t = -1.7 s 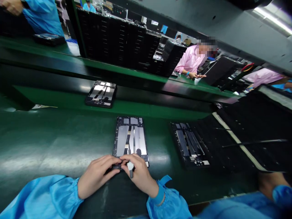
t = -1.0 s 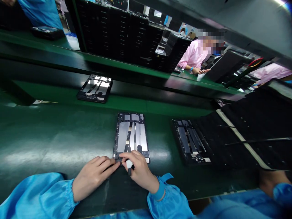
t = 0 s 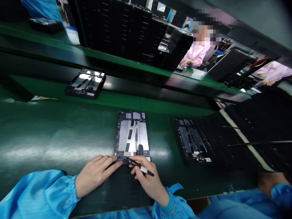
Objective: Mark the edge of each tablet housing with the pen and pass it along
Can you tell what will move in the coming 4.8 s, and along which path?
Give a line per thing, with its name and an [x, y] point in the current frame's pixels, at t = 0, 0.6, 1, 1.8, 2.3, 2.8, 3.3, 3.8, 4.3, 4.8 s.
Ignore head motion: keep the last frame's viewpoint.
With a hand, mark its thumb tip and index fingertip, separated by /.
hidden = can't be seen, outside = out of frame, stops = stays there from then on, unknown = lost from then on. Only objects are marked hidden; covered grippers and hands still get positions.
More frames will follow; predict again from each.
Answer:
black pen-like tool: [141, 168] [145, 166] [137, 173] [135, 172] [135, 170] [133, 146] [133, 147] [133, 147] [140, 147] [141, 152]
left hand: [111, 166]/[122, 161] [110, 166]/[120, 162] [111, 166]/[119, 163] [107, 190]/[119, 190] [110, 192]/[119, 191] [111, 168]/[118, 165] [110, 168]/[118, 165] [110, 167]/[118, 165] [108, 166]/[121, 163] [110, 166]/[121, 164]
right hand: [134, 166]/[129, 159] [139, 165]/[134, 164] [129, 172]/[124, 170] [126, 175]/[127, 176] [126, 171]/[129, 175] [122, 148]/[128, 150] [122, 149]/[127, 152] [121, 148]/[127, 152] [130, 147]/[134, 151] [134, 151]/[135, 155]

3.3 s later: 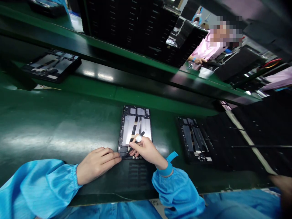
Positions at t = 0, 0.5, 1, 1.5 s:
black pen-like tool: [136, 142] [136, 142] [144, 143] [144, 148]
right hand: [126, 143]/[131, 146] [126, 143]/[130, 147] [135, 142]/[138, 146] [137, 146]/[138, 150]

